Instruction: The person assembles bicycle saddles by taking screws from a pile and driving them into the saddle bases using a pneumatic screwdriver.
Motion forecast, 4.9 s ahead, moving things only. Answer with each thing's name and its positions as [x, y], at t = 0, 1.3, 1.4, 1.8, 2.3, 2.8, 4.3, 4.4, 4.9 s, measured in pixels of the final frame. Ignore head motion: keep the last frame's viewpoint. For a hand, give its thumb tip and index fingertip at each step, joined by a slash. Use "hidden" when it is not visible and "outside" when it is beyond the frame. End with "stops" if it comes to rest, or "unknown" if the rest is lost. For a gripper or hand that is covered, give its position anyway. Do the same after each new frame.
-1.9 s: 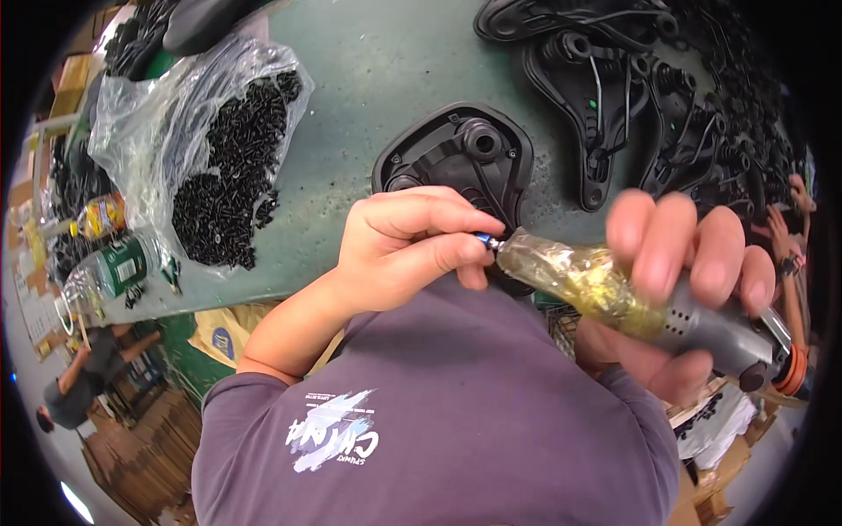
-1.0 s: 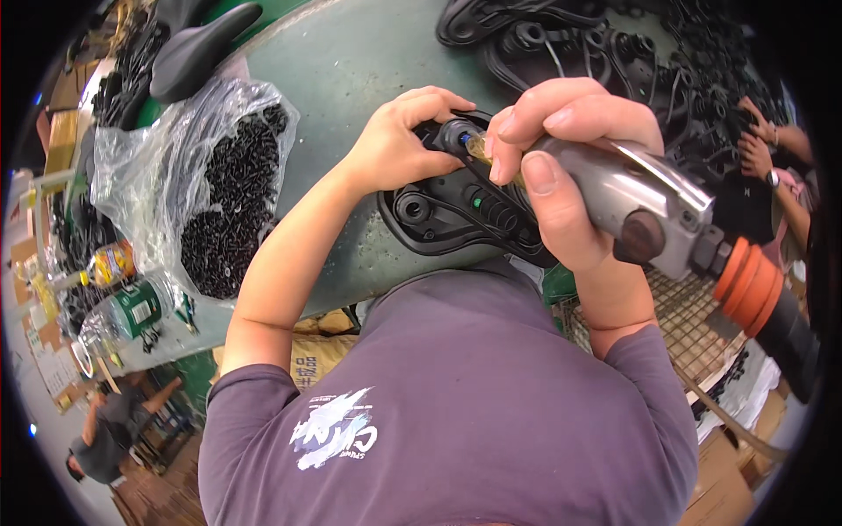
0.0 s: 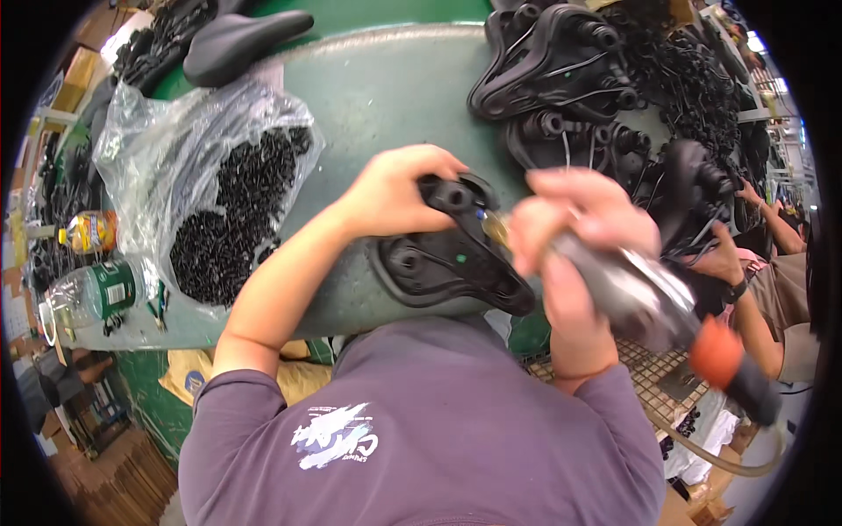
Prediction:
pneumatic screwdriver: [612, 289] [663, 449] [662, 479] outside [586, 473] [568, 369] [604, 290] [591, 286] [583, 297]
small black screw: hidden hidden hidden hidden hidden hidden [344, 225] [373, 248] [405, 270]
left hand: [444, 212]/[450, 174] [402, 303]/[366, 264] [364, 356]/[271, 293] unknown
right hand: [543, 269]/[582, 219] [687, 496]/[730, 476] [657, 513]/[705, 514] unknown

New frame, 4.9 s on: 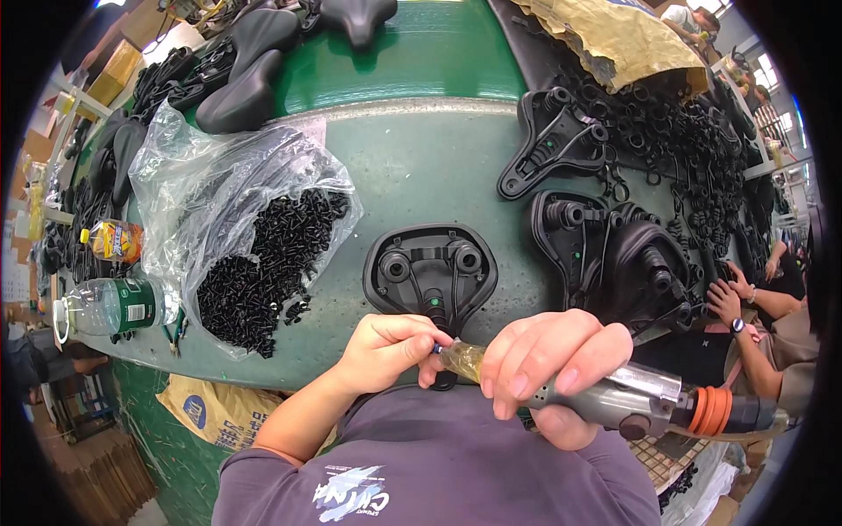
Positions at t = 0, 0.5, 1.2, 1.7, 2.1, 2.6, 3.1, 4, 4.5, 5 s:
pneumatic screwdriver: [585, 391] [551, 349] [435, 307] [565, 359] [630, 418] [632, 417] [620, 422] [531, 303] [653, 383] [651, 388]
black bicycle saddle: [432, 283] [444, 284] [435, 289] [452, 296] [452, 296] [452, 296] [452, 296] [454, 327] [329, 34] hidden
small black screw: [435, 347] [410, 280] hidden hidden hidden hidden hidden hidden hidden hidden
small black screw: hidden hidden hidden hidden [475, 340] [477, 353] [497, 316] hidden hidden hidden
left hand: [428, 351]/[447, 341] [421, 280]/[402, 245] [429, 283]/[406, 254] [307, 294]/[295, 296] [453, 334]/[481, 320] [467, 360]/[485, 347] [465, 351]/[490, 296] [461, 296]/[468, 263] [464, 172]/[477, 125] [483, 207]/[485, 162]
right hand: [535, 418]/[572, 377] [494, 359]/[519, 310] [380, 292]/[374, 286] [533, 377]/[552, 336] [601, 444]/[643, 419] [592, 438]/[624, 420] [570, 436]/[612, 421] [477, 289]/[478, 259] [619, 366]/[643, 349] [621, 376]/[644, 349]

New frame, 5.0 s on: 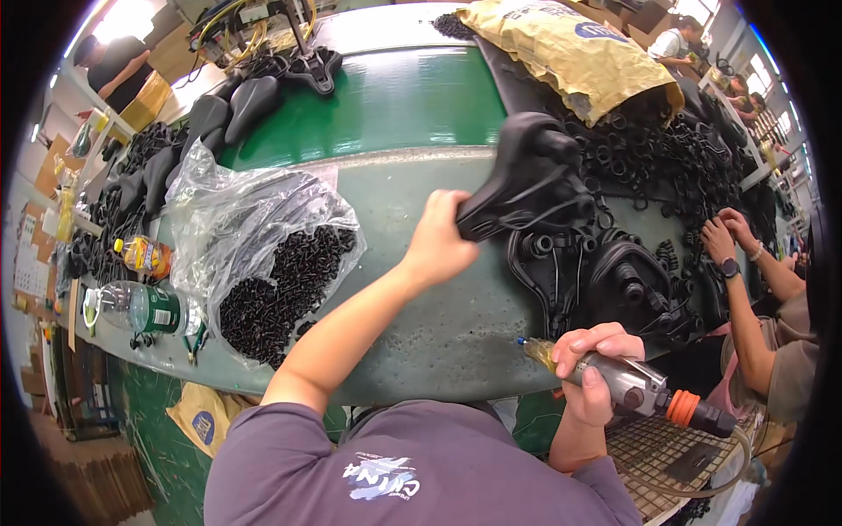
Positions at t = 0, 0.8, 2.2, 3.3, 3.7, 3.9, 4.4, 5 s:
pneumatic screwdriver: [616, 381] [554, 375] [476, 316] [525, 354] [593, 410] [599, 401] [528, 356] [562, 362]
black bicycle saddle: [533, 187] [410, 309] [441, 303] [449, 320] [449, 320] [449, 320] [442, 336] [440, 339]
small black screw: hidden hidden hidden hidden [458, 362] [463, 365] [465, 290] hidden
left hand: [465, 238]/[465, 199] [332, 275]/[325, 272] [423, 306]/[415, 281] [380, 284]/[376, 277] [453, 371]/[467, 357] [460, 372]/[473, 368] [454, 315]/[474, 293] [437, 317]/[455, 290]
right hand: [584, 372]/[603, 343] [531, 382]/[555, 352] [430, 314]/[442, 287] [498, 368]/[511, 331] [561, 434]/[588, 411] [560, 425]/[591, 396] [477, 333]/[488, 315] [503, 347]/[522, 320]

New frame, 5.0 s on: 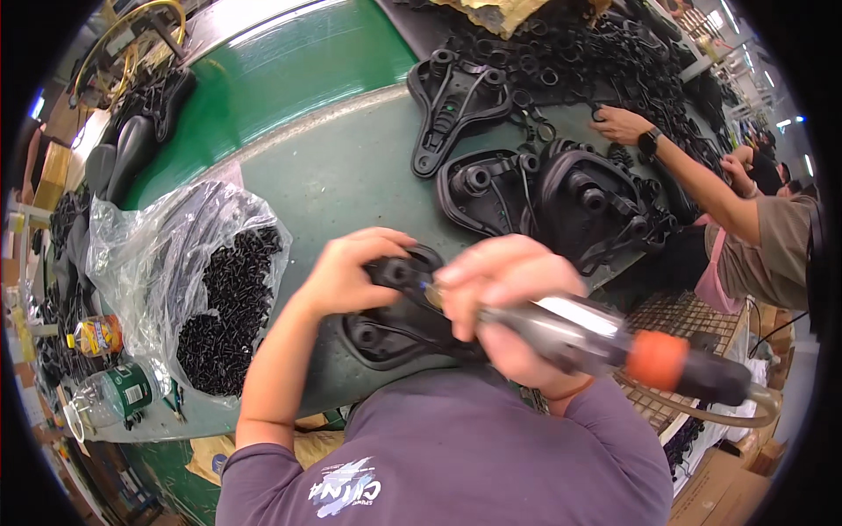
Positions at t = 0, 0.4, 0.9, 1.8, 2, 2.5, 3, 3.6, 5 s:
pneumatic screwdriver: [553, 331] [637, 274] [585, 297] [519, 390] [530, 373] [550, 350] [520, 382] [545, 410] [350, 357]
black bicycle saddle: [401, 316] [184, 104] hidden hidden hidden hidden hidden hidden hidden
black bicycle saddle: [592, 204] [592, 204] [486, 269] [389, 308] [389, 308] [389, 308] [389, 308] [389, 308] [405, 315]
left hand: [391, 289]/[401, 254] [233, 246]/[228, 245] [262, 311]/[258, 308] [324, 347]/[313, 343] [314, 331]/[304, 315] [320, 234]/[306, 228] [346, 361]/[358, 350] [383, 369]/[403, 371] [375, 313]/[354, 293]
right hand: [474, 325]/[490, 296] [608, 269]/[613, 250] [554, 333]/[528, 308] [489, 411]/[515, 367] [498, 386]/[515, 347] [515, 368]/[538, 321] [493, 413]/[518, 374] [500, 450]/[524, 424] [329, 349]/[305, 337]

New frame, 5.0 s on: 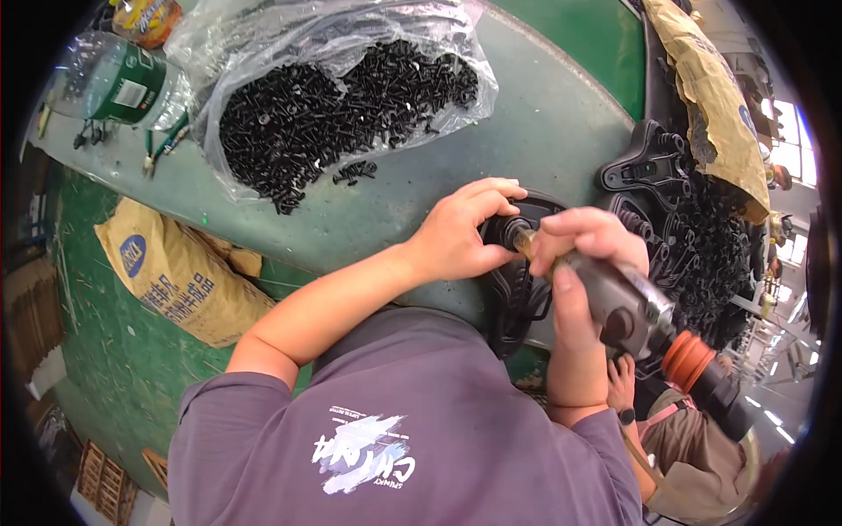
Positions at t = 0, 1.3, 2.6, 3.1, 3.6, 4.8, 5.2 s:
pneumatic screwdriver: [612, 300] [675, 425] [637, 311] [652, 320] [585, 286] [682, 395] [665, 346]
black bicycle saddle: [520, 270] [574, 269] [536, 295] outside hidden hidden hidden
black bicycle saddle: [638, 224] [638, 224] [638, 224] [638, 224] [578, 236] [689, 304] [613, 248]
left hand: [504, 246]/[511, 215] [543, 323]/[564, 314] [538, 262]/[550, 239] outside [406, 127]/[397, 122] [516, 239]/[566, 183] [516, 227]/[541, 193]
right hand: [552, 264]/[579, 243] [648, 431]/[681, 423] [605, 270]/[623, 270] [628, 300]/[645, 289] [551, 292]/[561, 278] [658, 367]/[694, 365] [633, 304]/[670, 302]

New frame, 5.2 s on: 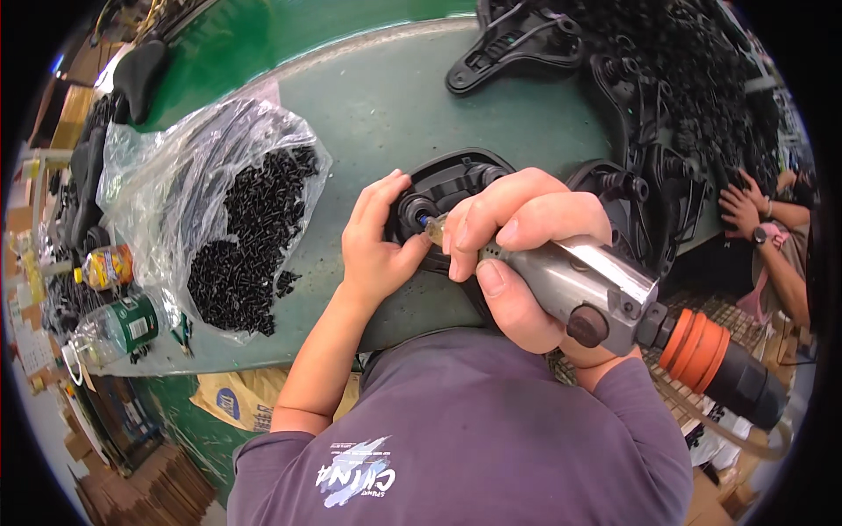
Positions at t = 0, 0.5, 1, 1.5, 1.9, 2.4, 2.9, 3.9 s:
pneumatic screwdriver: [572, 287] [499, 286] [453, 247] [592, 328] [665, 373] [674, 370] [573, 297] [503, 61]
black bicycle saddle: [454, 204] [453, 228] [462, 245] [467, 238] [467, 238] [467, 238] [453, 256] [169, 20]
small black screw: hidden hidden hidden hidden [471, 308] [554, 258] hidden hidden
left hand: [420, 228]/[409, 185] [435, 230]/[419, 191] [436, 232]/[421, 199] [303, 230]/[293, 227] [458, 318]/[476, 296] [486, 290]/[503, 224] [472, 225]/[477, 192] [291, 221]/[282, 213]
right hand: [484, 265]/[513, 236] [436, 262]/[458, 229] [391, 237]/[376, 208] [538, 322]/[577, 278] [644, 416]/[698, 385] [615, 377]/[675, 365] [501, 240]/[513, 242] [472, 52]/[477, 52]

